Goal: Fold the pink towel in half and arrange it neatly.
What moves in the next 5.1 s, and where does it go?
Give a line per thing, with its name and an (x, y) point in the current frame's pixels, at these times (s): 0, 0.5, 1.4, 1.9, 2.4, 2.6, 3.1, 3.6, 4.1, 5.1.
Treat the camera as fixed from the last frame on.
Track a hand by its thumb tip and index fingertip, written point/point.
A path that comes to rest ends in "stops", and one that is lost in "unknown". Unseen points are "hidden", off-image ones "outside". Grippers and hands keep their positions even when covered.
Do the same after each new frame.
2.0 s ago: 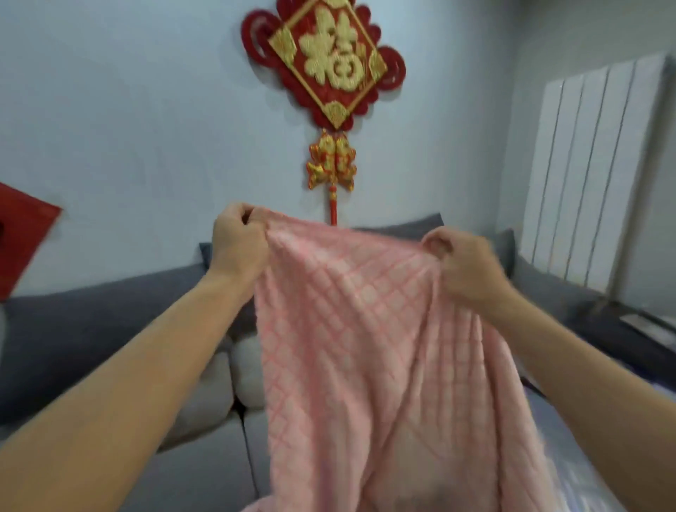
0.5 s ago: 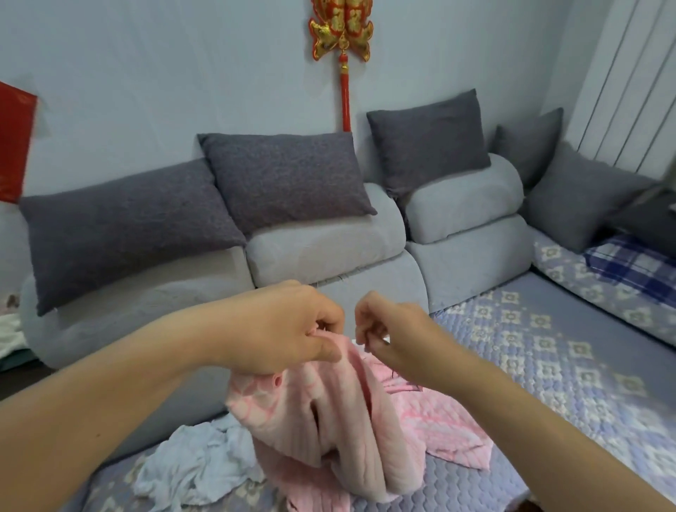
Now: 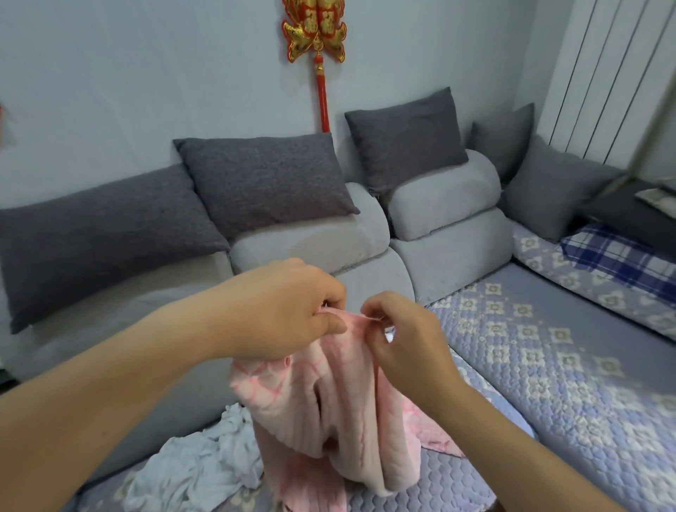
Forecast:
pink floral towel: (338, 412) (350, 365) (330, 433) (372, 460) (366, 447) (373, 433) (372, 426) (365, 429) (350, 432) (378, 434)
left hand: (351, 319)/(329, 322) (227, 216)/(221, 223) (195, 347)/(186, 354) (222, 491)/(279, 502) (286, 467)/(265, 468) (325, 450)/(300, 457) (323, 468)/(317, 456) (329, 443)/(310, 444) (296, 396)/(273, 409) (366, 393)/(338, 408)
right hand: (375, 327)/(362, 317) (489, 337)/(481, 339) (535, 464)/(534, 467) (599, 483)/(595, 476) (453, 448)/(448, 445) (348, 489)/(337, 480) (360, 461)/(356, 460) (366, 468)/(358, 461) (400, 440)/(393, 443) (418, 467)/(408, 469)

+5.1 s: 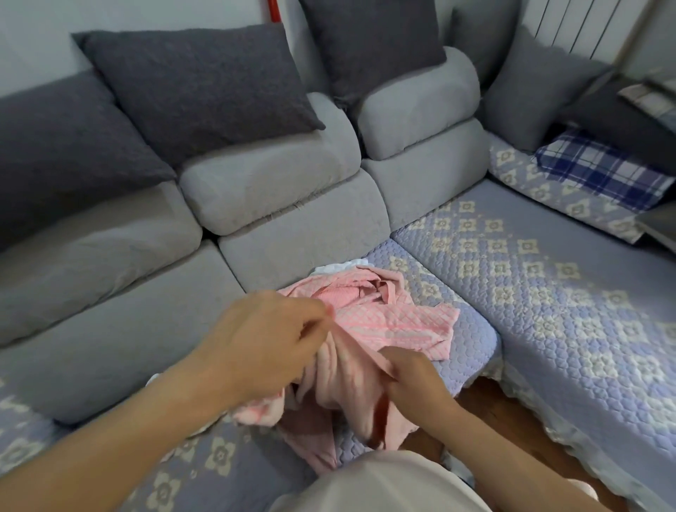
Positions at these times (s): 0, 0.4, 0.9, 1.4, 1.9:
pink floral towel: (349, 354) (333, 347) (330, 357) (322, 364) (311, 363)
left hand: (330, 316)/(300, 333) (266, 249)/(235, 275) (221, 270)/(212, 286) (206, 296)/(195, 309) (203, 297)/(189, 315)
right hand: (391, 377)/(381, 381) (479, 370)/(468, 373) (468, 370)/(465, 356) (471, 381)/(432, 368) (462, 364)/(462, 372)

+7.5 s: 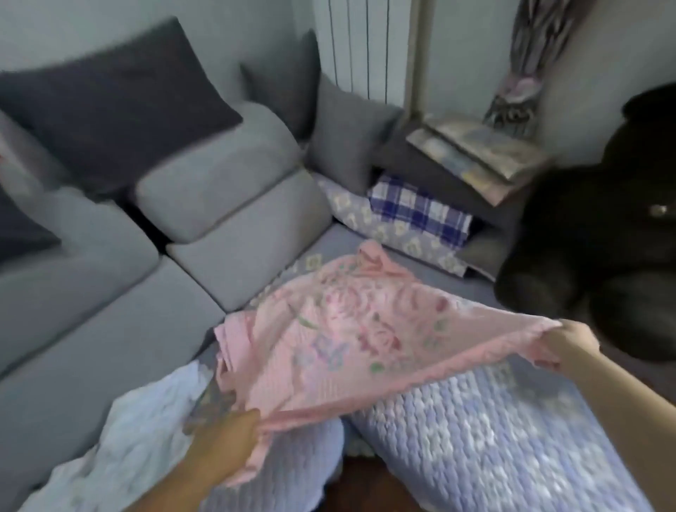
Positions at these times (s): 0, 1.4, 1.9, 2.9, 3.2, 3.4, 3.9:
pink floral towel: (354, 327) (307, 361) (297, 365) (313, 369) (327, 380) stops
left hand: (251, 427)/(251, 432) (288, 473)/(281, 464) (275, 472)/(262, 469) outside/(251, 506) outside outside outside
right hand: (544, 335)/(539, 335) (314, 482)/(318, 476) (290, 445)/(287, 461) (321, 482)/(311, 494) outside outside outside

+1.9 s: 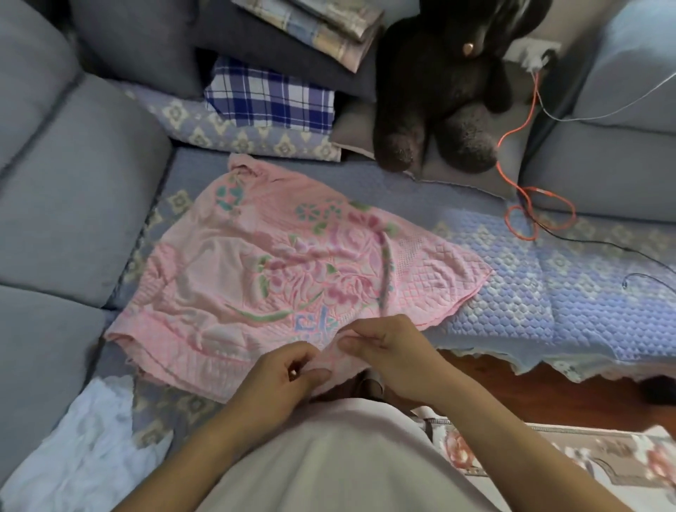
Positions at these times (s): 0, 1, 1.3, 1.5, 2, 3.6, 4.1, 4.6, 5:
pink floral towel: (296, 274) (298, 279) (304, 288) (307, 286) (310, 287) (340, 289) (327, 286) (327, 289) (333, 290)
left hand: (328, 374)/(318, 379) (345, 406)/(321, 414) (351, 430)/(334, 439) (359, 426)/(338, 443) (368, 431)/(355, 445) (385, 429)/(360, 437) (395, 422)/(374, 424) (390, 423)/(374, 432) (387, 421)/(364, 429)
right hand: (340, 339)/(343, 353) (357, 360)/(354, 373) (389, 363)/(394, 380) (390, 366)/(401, 382) (394, 360)/(398, 378) unknown

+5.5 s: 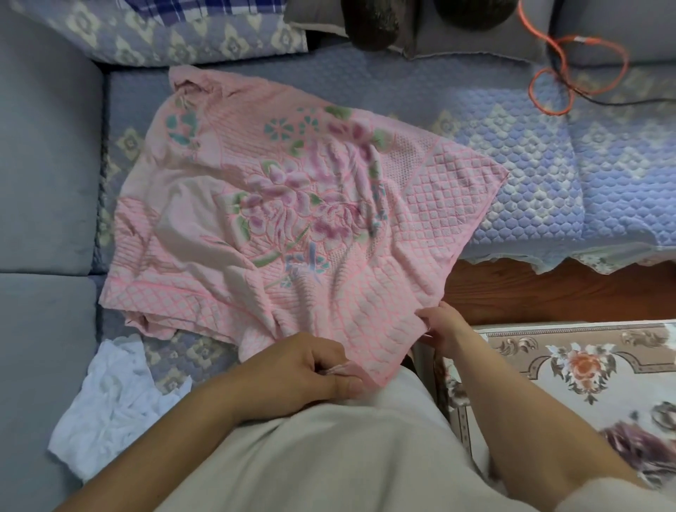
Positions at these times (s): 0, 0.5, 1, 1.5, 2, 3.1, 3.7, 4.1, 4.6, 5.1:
pink floral towel: (290, 222) (312, 226) (314, 198) (222, 202) (198, 208) (141, 208) (133, 217) (144, 211) (104, 269) (130, 231)
left hand: (364, 388)/(330, 398) (356, 357)/(340, 371) (401, 317)/(388, 339) (298, 274)/(283, 256) (251, 277)/(242, 299) (185, 272)/(187, 271) (196, 294)/(185, 280) (162, 298)/(178, 291) (77, 260)/(105, 271) (184, 278)/(157, 270)
right hand: (415, 316)/(416, 306) (434, 259)/(436, 263) (425, 239)/(407, 226) (419, 168)/(425, 195) outside (190, 13)/outside outside outside (142, 270)/(63, 237) outside

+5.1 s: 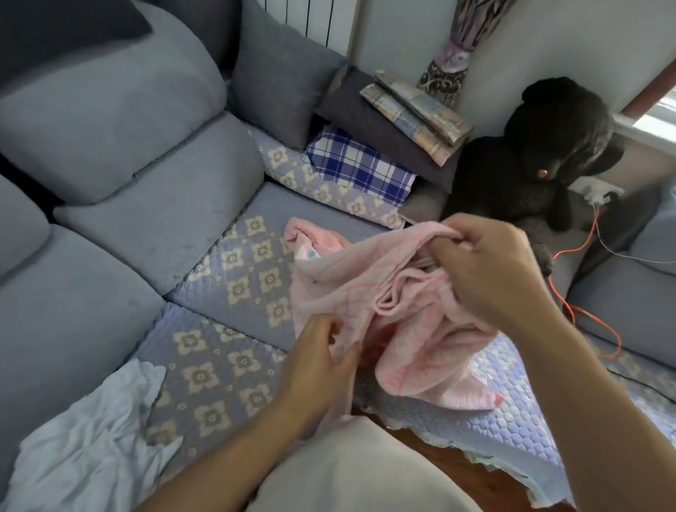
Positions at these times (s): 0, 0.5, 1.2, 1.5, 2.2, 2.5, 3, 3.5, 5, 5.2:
pink floral towel: (391, 306) (402, 291) (406, 305) (396, 308) (368, 375) (356, 357) (351, 356) (375, 337) stops
left hand: (358, 343)/(345, 329) (357, 334)/(356, 334) (313, 338)/(317, 334) (297, 336)/(297, 324) (372, 352)/(369, 366) (357, 364)/(342, 347) (367, 381)/(359, 367) (292, 409)/(280, 418) (269, 404)/(305, 373) (273, 405)/(307, 380)
right hand: (436, 234)/(435, 249) (472, 195)/(459, 208) (487, 209)/(472, 213) (485, 211)/(469, 216) (338, 375)/(364, 341) (351, 343)/(373, 350) (341, 400)/(378, 382) (432, 279)/(426, 281) (458, 277)/(450, 287) (457, 277)/(448, 284)

